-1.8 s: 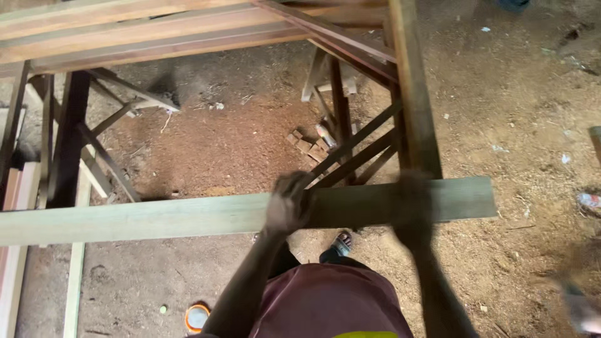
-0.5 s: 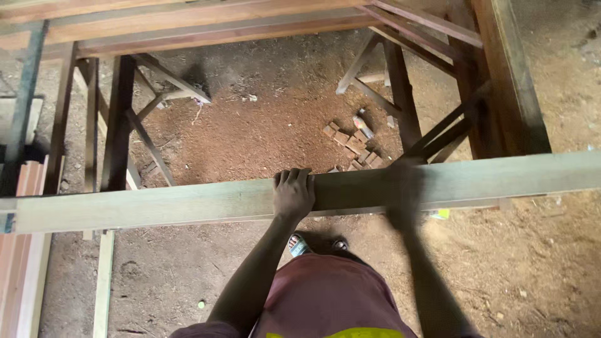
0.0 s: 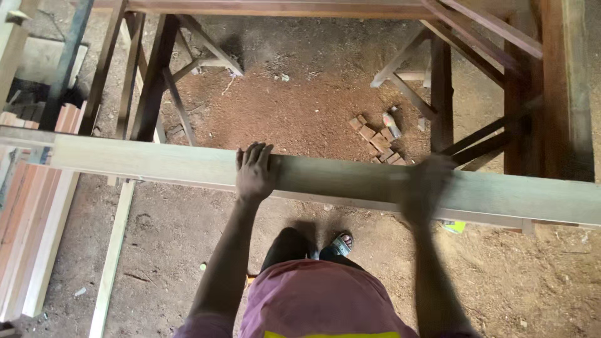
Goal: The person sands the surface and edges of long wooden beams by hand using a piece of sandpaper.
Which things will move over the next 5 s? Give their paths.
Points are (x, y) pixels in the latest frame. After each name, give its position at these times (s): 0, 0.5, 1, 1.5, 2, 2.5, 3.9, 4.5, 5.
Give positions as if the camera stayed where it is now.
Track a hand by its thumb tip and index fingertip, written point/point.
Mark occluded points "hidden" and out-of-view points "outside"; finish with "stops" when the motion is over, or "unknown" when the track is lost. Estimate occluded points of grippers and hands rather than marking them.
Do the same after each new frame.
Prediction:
long pale wooden plank: (347, 180) (318, 175) (301, 177) (292, 176) (288, 176) (295, 177) (273, 170) (247, 166) (240, 165)
piece of brown sandpaper: hidden hidden hidden hidden hidden (240, 173) (216, 155) (164, 152) (128, 144)
left hand: (284, 157)/(270, 143) (240, 150)/(236, 139) (238, 151)/(232, 152) (239, 148)/(238, 153) (240, 150)/(246, 151) (242, 175)/(243, 143) (206, 163)/(197, 140) (144, 160)/(137, 135) (105, 138)/(92, 127)

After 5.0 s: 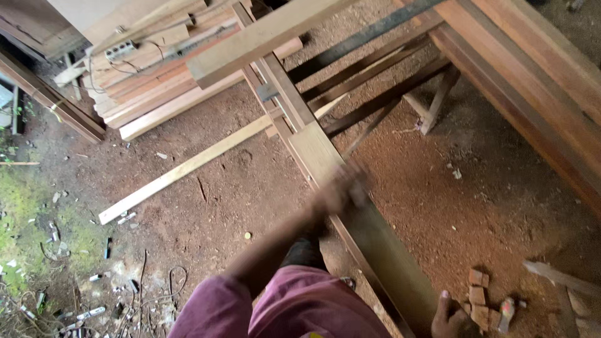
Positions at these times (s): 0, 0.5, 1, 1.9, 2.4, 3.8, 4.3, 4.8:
long pale wooden plank: (394, 263) (392, 267) (390, 272) (394, 272) (389, 261) (375, 244) (378, 245) (384, 251)
piece of brown sandpaper: (353, 186) (319, 150) (317, 152) (315, 150) (319, 157) (349, 191) (344, 176) (344, 182)
left hand: (341, 160)/(346, 149) (328, 162)/(328, 147) (327, 168)/(328, 150) (328, 169)/(331, 147) (324, 175)/(329, 147) (338, 190)/(340, 160) (342, 189)/(350, 165) (326, 184)/(343, 162)
right hand: (443, 282)/(441, 302) (440, 286)/(441, 300) (436, 288)/(437, 299) (405, 293)/(429, 269) (375, 286)/(407, 247) (385, 265)/(396, 234) (374, 282)/(400, 234) (354, 251)/(370, 210)

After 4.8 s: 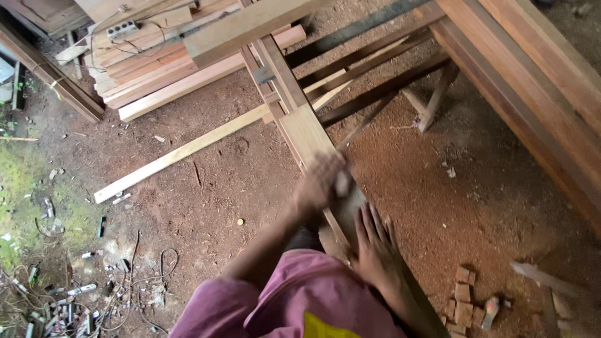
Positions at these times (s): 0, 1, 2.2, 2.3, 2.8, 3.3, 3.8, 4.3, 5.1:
long pale wooden plank: (371, 249) (402, 306) outside outside outside outside outside outside outside
piece of brown sandpaper: (336, 178) (330, 164) (381, 270) (401, 323) outside outside outside (409, 327) outside
left hand: (319, 180)/(336, 159) (331, 180)/(336, 151) (381, 281)/(400, 264) (394, 333)/(419, 324) outside outside/(420, 306) (376, 330)/(420, 310) (395, 287)/(410, 276) (398, 284)/(392, 275)
right hand: (341, 247)/(360, 207) (341, 245)/(375, 223) outside outside outside outside outside (395, 311)/(439, 326) outside

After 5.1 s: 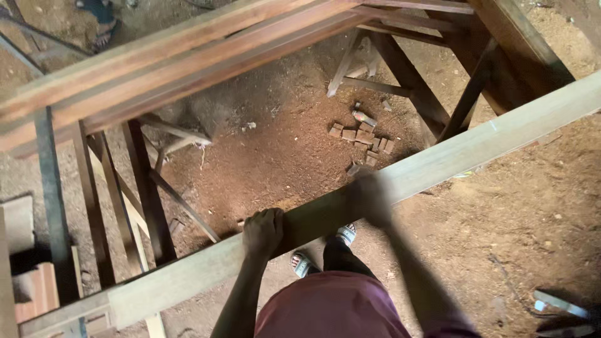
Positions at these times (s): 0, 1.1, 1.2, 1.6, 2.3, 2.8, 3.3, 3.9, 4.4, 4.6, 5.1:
long pale wooden plank: (376, 191) (395, 183) (394, 184) (393, 183) (395, 188) (434, 173) (429, 177) (432, 170) (434, 173) (456, 162) (467, 161)
piece of brown sandpaper: (368, 188) (431, 155) (400, 169) (501, 122) (462, 141) (532, 132) (562, 116) (573, 100) (567, 104) (575, 106) (584, 105)
left hand: (281, 212)/(278, 214) (380, 217)/(366, 177) (392, 210)/(373, 167) (373, 173)/(360, 165) (392, 183)/(381, 165) (430, 203)/(416, 161) (417, 206)/(411, 163) (487, 173)/(474, 130) (492, 170)/(482, 127) (492, 171)/(488, 127) (500, 171)/(492, 126)
right hand: (347, 196)/(363, 168) (404, 159)/(423, 132) (387, 178)/(393, 147) (474, 123)/(499, 100) (443, 158)/(455, 131) (498, 137)/(520, 114) (524, 119)/(548, 96) (525, 115)/(534, 94) (542, 111)/(555, 88) (550, 112)/(571, 90) (563, 106)/(588, 80)

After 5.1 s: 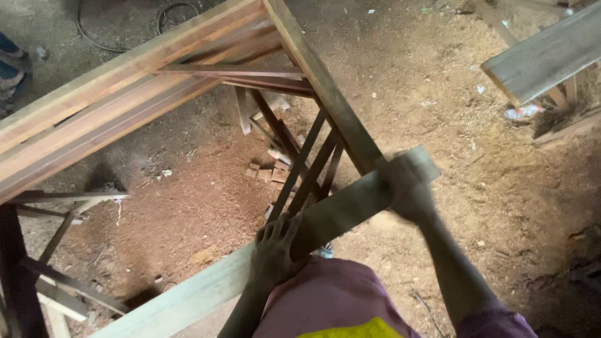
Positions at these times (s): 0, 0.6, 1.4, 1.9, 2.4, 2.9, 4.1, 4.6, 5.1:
long pale wooden plank: (268, 255) (257, 262) (236, 269) (226, 268) (227, 265) (217, 270) (234, 252) (232, 252) (202, 258)
piece of brown sandpaper: (399, 177) (369, 194) (367, 192) (356, 171) (359, 157) (323, 197) (364, 172) (280, 216) (263, 217)
left hand: (312, 258)/(298, 211) (295, 275)/(274, 229) (210, 314)/(215, 256) (207, 293)/(215, 259) (261, 262)/(244, 226) (275, 250)/(254, 231) (262, 252)/(243, 232) (260, 247)/(239, 235) (274, 258)/(236, 208)
right hand: (380, 178)/(401, 149) (359, 224)/(356, 171) (361, 221)/(342, 192) (339, 203)/(341, 168) (335, 170)/(339, 147) (305, 206)/(307, 193) (344, 185)/(344, 173) (271, 240)/(263, 210) (265, 216)/(261, 186)

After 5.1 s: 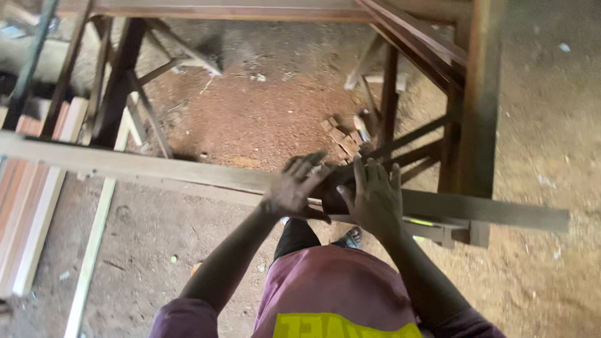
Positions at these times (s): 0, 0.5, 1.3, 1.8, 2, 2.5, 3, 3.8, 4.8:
long pale wooden plank: (277, 185) (263, 180) (256, 172) (234, 165) (217, 163) (235, 166) (181, 160) (160, 159) (104, 152)
piece of brown sandpaper: (344, 188) (333, 176) (215, 167) (173, 164) (240, 165) (223, 170) (136, 157) (93, 149) (66, 147)
left hand: (331, 229)/(334, 166) (353, 192)/(353, 164) (239, 172)/(230, 149) (190, 168)/(179, 148) (239, 174)/(238, 155) (223, 187)/(227, 161) (148, 165)/(141, 144) (108, 155)/(95, 133) (60, 148)/(60, 129)
right hand: (346, 188)/(362, 159) (357, 174)/(355, 152) (348, 170)/(360, 160) (315, 155)/(331, 158) (284, 150)/(299, 148) (301, 148)/(312, 143) (183, 161)/(186, 142) (163, 155)/(171, 141) (84, 164)/(96, 132)

